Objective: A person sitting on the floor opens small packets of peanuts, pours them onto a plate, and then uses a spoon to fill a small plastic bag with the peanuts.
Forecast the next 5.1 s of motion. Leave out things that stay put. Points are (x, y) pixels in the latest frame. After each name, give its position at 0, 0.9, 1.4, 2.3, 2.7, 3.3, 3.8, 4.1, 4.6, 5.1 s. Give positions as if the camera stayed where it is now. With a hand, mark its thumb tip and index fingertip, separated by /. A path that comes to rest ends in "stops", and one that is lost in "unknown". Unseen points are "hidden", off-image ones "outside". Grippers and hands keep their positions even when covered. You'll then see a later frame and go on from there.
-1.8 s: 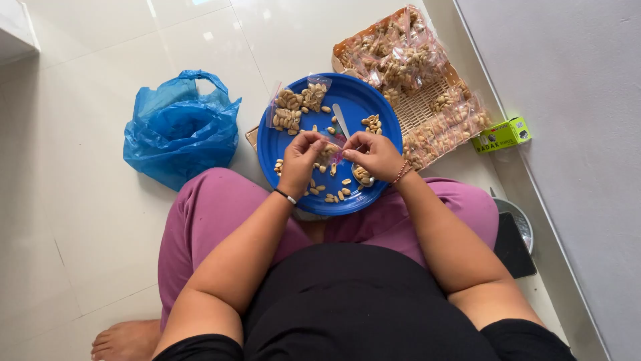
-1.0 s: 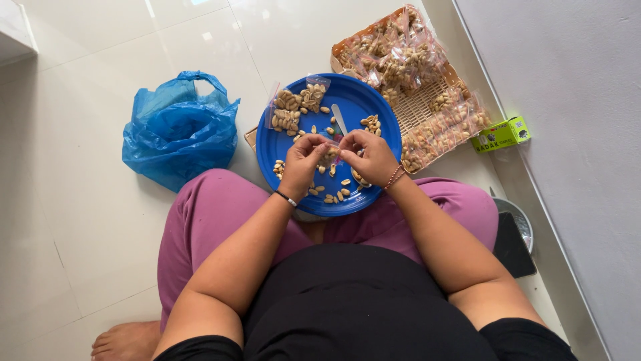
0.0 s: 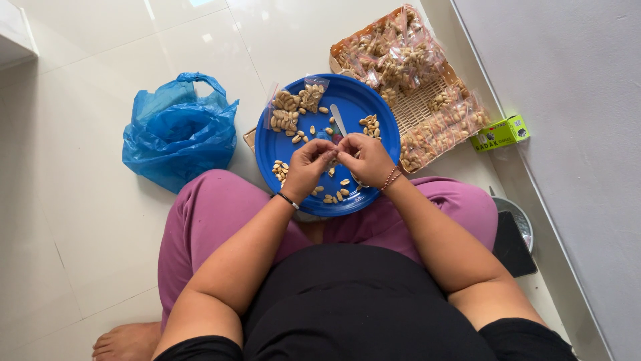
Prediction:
small clear peanut packet: (334, 156) (332, 146) (338, 151) (329, 142) (334, 153) (333, 160) (329, 163) (335, 143) (332, 145) (332, 148)
left hand: (334, 150)/(336, 147) (335, 153)/(339, 136) (335, 148)/(335, 141) (336, 144)/(333, 135) (335, 146)/(336, 141) (334, 148)/(334, 146) (327, 146)/(329, 150) (342, 153)/(322, 125) (325, 143)/(329, 126) (328, 142)/(331, 136)
right hand: (337, 155)/(339, 156) (340, 153)/(339, 135) (334, 162)/(338, 153) (336, 149)/(337, 129) (337, 147)/(336, 143) (338, 148)/(337, 150) (336, 152)/(337, 155) (346, 139)/(348, 144) (348, 137)/(351, 130) (332, 158)/(335, 147)

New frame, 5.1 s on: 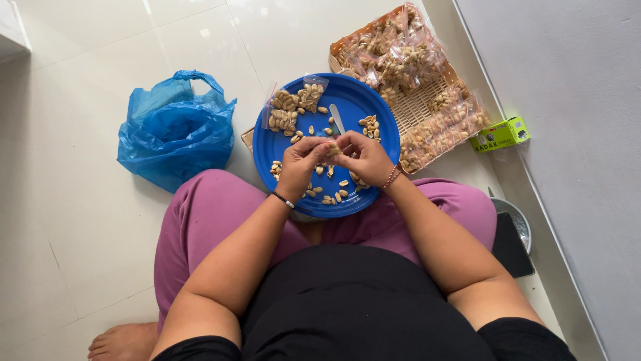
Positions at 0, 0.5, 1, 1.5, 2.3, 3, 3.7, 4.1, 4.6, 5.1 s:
small clear peanut packet: (332, 149) (330, 141) (338, 151) (341, 153) (335, 161) (338, 152) (336, 145) (433, 92) (432, 107) (429, 109)
left hand: (327, 143)/(331, 138) (333, 149)/(330, 132) (328, 144)/(334, 135) (328, 142)/(336, 136) (328, 144)/(336, 138) (350, 163)/(342, 127) (337, 161)/(334, 120) (318, 137)/(315, 109) (318, 132)/(318, 108) (274, 117)/(279, 103)
right hand: (331, 159)/(334, 149) (328, 160)/(340, 147) (329, 163)/(331, 145) (326, 162)/(337, 159) (332, 153)/(344, 167) (325, 164)/(336, 148) (354, 144)/(347, 139) (440, 96)/(444, 94) (441, 104)/(442, 100) (391, 76)/(390, 71)

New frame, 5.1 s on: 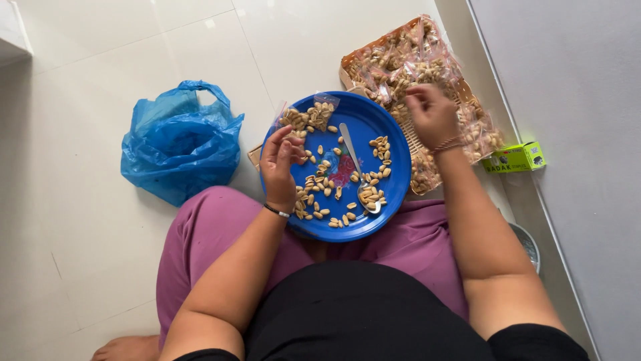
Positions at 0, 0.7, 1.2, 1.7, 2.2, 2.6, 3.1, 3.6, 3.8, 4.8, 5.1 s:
small clear peanut packet: (322, 113) (323, 120) (336, 176) (336, 190) (336, 187) (338, 183) (341, 181) (338, 181) (339, 184) (306, 163) (298, 163)
metal spoon: (358, 166) (358, 166) (358, 166) (358, 166) (358, 166) (358, 166) (358, 166) (358, 166) (358, 166) (368, 165) (388, 143)
left hand: (284, 141)/(289, 126) (303, 148)/(295, 131) (345, 181)/(343, 168) (338, 178)/(339, 181) (333, 178)/(336, 184) (333, 179)/(336, 185) (337, 183)/(337, 186) (345, 194)/(344, 161) (352, 189)/(348, 168) (318, 165)/(315, 158) (308, 161)/(306, 155)
right hand: (405, 98)/(404, 92) (335, 119)/(332, 104) (348, 169)/(343, 166) (340, 185)/(346, 183) (337, 186)/(342, 188) (344, 180)/(348, 181) (345, 177)/(352, 179) (352, 179)/(342, 183) (348, 180)/(339, 179) (363, 155)/(369, 157) (400, 133)/(396, 135)

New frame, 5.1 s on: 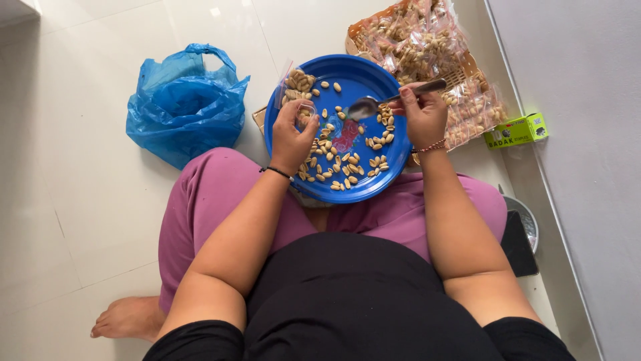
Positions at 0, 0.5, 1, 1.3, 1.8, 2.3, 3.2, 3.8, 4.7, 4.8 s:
small clear peanut packet: (304, 115) (311, 120) (324, 128) (334, 134) (335, 135) (335, 136) (329, 128) (340, 135) stops
metal spoon: (395, 98) (356, 141) (402, 106) (396, 111) (388, 125) (374, 131) (375, 140) (414, 108) (402, 121) (403, 124)
left hand: (314, 112)/(313, 106) (322, 120)/(319, 109) (330, 133)/(328, 120) (342, 142)/(335, 129) (345, 140)/(338, 128) (347, 140)/(338, 128) (338, 132)/(338, 120) (347, 139)/(346, 125) (337, 133)/(342, 129) (337, 132)/(341, 132)
right hand: (407, 88)/(403, 91) (356, 132)/(355, 135) (419, 92)/(413, 96) (404, 100)/(400, 104) (396, 117)/(390, 124) (377, 123)/(372, 127) (380, 129)/(378, 133) (432, 96)/(423, 100) (412, 113)/(417, 112) (421, 105)/(424, 110)

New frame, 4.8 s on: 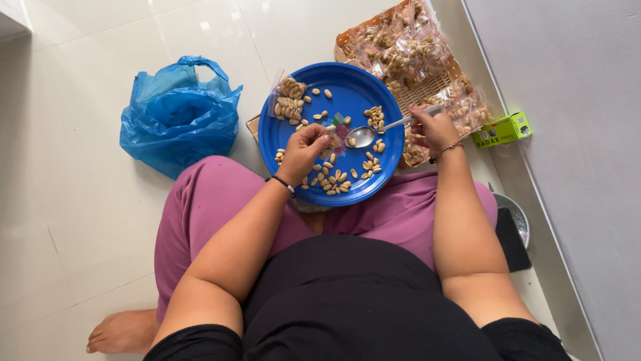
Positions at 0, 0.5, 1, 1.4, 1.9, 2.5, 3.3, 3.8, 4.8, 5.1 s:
small clear peanut packet: (330, 139) (322, 141) (322, 143) (328, 141) (337, 144) (337, 142) (337, 148) (340, 137) (340, 144) (338, 150)
metal spoon: (392, 125) (384, 136) (382, 145) (378, 151) (384, 147) stops
left hand: (329, 135)/(333, 135) (329, 140)/(331, 133) (327, 128)/(331, 130) (332, 133)/(334, 130) (340, 138)/(340, 134) (335, 137)/(338, 131) (333, 140)/(337, 139) (355, 156)/(344, 119) (338, 141)/(339, 132) (337, 141)/(340, 137)
right hand: (409, 107)/(412, 112) (400, 119)/(404, 120) (399, 130)/(404, 129) (395, 132)/(407, 131) (344, 142)/(343, 138) (345, 140)/(346, 139) (339, 139)/(342, 141) (353, 129)/(351, 138) (348, 137)/(348, 136) (347, 138)/(346, 139)

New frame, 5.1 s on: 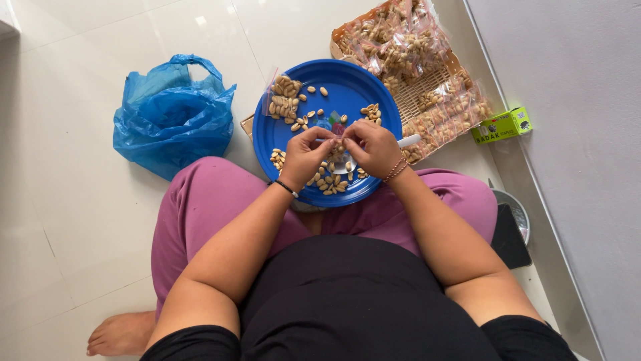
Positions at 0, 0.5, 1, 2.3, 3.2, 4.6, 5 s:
small clear peanut packet: (337, 150) (335, 152) (336, 155) (333, 133) (344, 144) (347, 144) (350, 152)
left hand: (335, 141)/(338, 137) (333, 141)/(336, 139) (332, 141)/(335, 140) (338, 135)/(337, 118) (340, 139)/(345, 131) (339, 139)/(336, 150) (344, 144)/(334, 162)
right hand: (345, 138)/(344, 139) (341, 141)/(340, 141) (341, 142)/(342, 142) (338, 143)/(340, 129) (329, 162)/(331, 151) (334, 152)/(342, 155) (336, 161)/(346, 166)

